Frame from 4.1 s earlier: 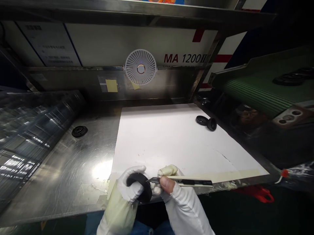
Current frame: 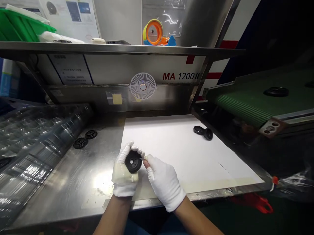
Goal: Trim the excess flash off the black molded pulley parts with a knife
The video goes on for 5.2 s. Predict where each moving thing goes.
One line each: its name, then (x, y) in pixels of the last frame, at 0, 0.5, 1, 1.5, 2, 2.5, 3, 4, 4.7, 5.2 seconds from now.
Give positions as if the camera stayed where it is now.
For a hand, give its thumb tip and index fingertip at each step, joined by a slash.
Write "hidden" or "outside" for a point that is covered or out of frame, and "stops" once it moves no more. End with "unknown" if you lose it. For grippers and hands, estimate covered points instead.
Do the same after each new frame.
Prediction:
utility knife: (146, 160) (140, 171) (146, 165) (141, 173) (142, 172) (144, 170) (143, 172) (140, 173) (144, 172) (145, 170)
left hand: (132, 146)/(133, 143) (129, 147)/(128, 143) (130, 148)/(131, 145) (129, 151)/(130, 144) (129, 148)/(129, 147) (130, 151)/(132, 147) (130, 154)/(133, 146) (128, 149)/(127, 147) (129, 152)/(127, 148) (129, 153)/(127, 148)
right hand: (146, 162)/(148, 166) (140, 171)/(142, 176) (145, 166)/(147, 171) (140, 172)/(142, 177) (141, 173)/(142, 177) (145, 171)/(145, 173) (143, 173)/(143, 177) (140, 175)/(140, 180) (144, 174)/(143, 179) (144, 174)/(144, 179)

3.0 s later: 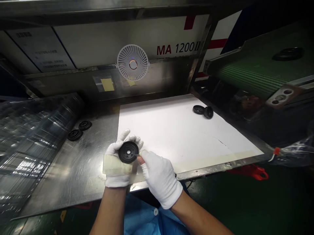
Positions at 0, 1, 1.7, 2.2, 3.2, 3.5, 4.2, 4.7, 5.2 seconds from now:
black molded pulley: (129, 152) (128, 149) (129, 151) (130, 152) (129, 151) (128, 151) (127, 152) (127, 151) (122, 148)
left hand: (125, 141)/(128, 132) (122, 136)/(122, 134) (124, 138)/(121, 135) (124, 140)/(121, 135) (124, 137)/(124, 133) (122, 138)/(121, 134) (121, 140)/(119, 136) (120, 139)/(118, 135) (112, 135)/(113, 136)
right hand: (140, 158)/(142, 161) (138, 160)/(139, 165) (142, 158)/(142, 163) (142, 159)/(143, 163) (143, 159)/(143, 164) (141, 160)/(142, 166) (141, 162)/(141, 169) (142, 161)/(142, 167) (147, 155)/(147, 164)

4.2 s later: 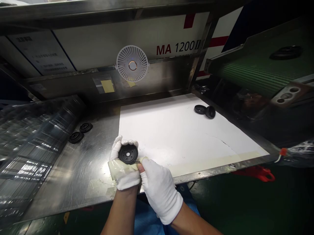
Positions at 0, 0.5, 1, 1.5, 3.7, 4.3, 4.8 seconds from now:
utility knife: (140, 163) (141, 162) (147, 157) (176, 158) (290, 47) (201, 102) (138, 141)
black molded pulley: (128, 154) (128, 153) (123, 150) (116, 154) hidden (71, 143) (71, 143)
black molded pulley: (286, 54) (286, 54) (286, 54) (286, 54) hidden hidden (138, 151)
left hand: (121, 142)/(119, 138) (120, 142)/(118, 137) (112, 138)/(113, 139) (111, 141)/(108, 138) unknown
right hand: (142, 165)/(142, 172) (143, 164)/(142, 170) (148, 158)/(147, 167) (182, 147)/(163, 149) (273, 62)/(275, 58) unknown

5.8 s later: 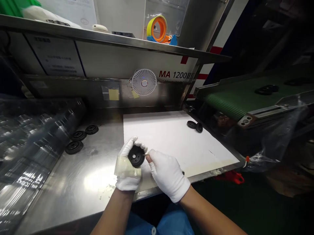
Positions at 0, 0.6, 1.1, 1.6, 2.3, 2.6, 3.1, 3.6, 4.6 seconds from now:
utility knife: (148, 155) (158, 165) (163, 164) (160, 167) (159, 168) (162, 165) (160, 170) stops
black molded pulley: (136, 156) (151, 158) (154, 159) (154, 159) (154, 159) (155, 159) (155, 160) (154, 160) (154, 163)
left hand: (135, 140)/(136, 139) (147, 147)/(146, 139) (151, 143)/(149, 141) (151, 149)/(151, 140) (151, 148)/(151, 141) (152, 146)/(151, 143) (153, 150)/(154, 141) (149, 146)/(148, 143) (151, 152)/(154, 145)
right hand: (149, 156)/(151, 161) (159, 166)/(160, 171) (163, 167)/(164, 169) (161, 168)/(161, 172) (160, 169)/(160, 173) (163, 167)/(162, 170) (162, 170)/(161, 174) stops

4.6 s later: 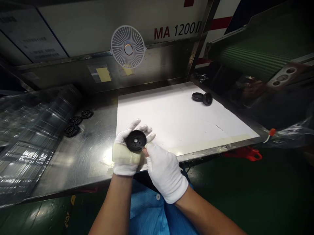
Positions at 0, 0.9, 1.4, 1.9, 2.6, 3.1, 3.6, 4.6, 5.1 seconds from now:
utility knife: (146, 148) (148, 146) (148, 148) (145, 150) (144, 150) (160, 146) (161, 149) (167, 136) (188, 139)
left hand: (132, 130)/(137, 122) (129, 126)/(129, 122) (129, 129)/(133, 121) (131, 129)/(133, 120) (126, 130)/(127, 123) (130, 127)/(128, 123) (136, 126)/(135, 121) (131, 133)/(131, 122) (130, 136)/(140, 129)
right hand: (147, 150)/(147, 154) (148, 148)/(148, 152) (149, 150)/(149, 154) (146, 152)/(146, 158) (147, 153)/(147, 160) (160, 145)/(154, 152) (161, 153)/(158, 149) (168, 139)/(163, 129) (180, 130)/(179, 117)

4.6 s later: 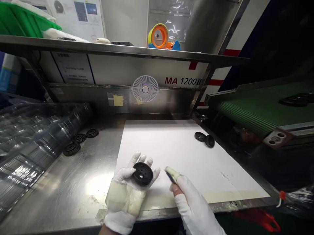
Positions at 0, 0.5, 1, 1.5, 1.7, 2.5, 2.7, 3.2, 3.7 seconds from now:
utility knife: (172, 179) (196, 192) (187, 193) (179, 196) (179, 196) (176, 193) (176, 194) (183, 191) (181, 196)
black molded pulley: (142, 174) (142, 180) (142, 191) (142, 199) (143, 199) (141, 200) (142, 200) (141, 188) (148, 199)
left hand: (136, 168)/(137, 154) (134, 172)/(145, 165) (133, 176)/(149, 174) (134, 180)/(148, 182) (136, 180)/(150, 185) (134, 180)/(150, 192) (134, 180)/(148, 190) (133, 179)/(142, 172) (150, 196)/(149, 187)
right hand: (173, 185)/(168, 169) (188, 180)/(185, 161) (160, 188)/(159, 192) (151, 190)/(155, 211) (150, 190)/(154, 212) (151, 190)/(153, 209) (149, 192)/(153, 212) (163, 182)/(165, 184) (161, 190)/(164, 193)

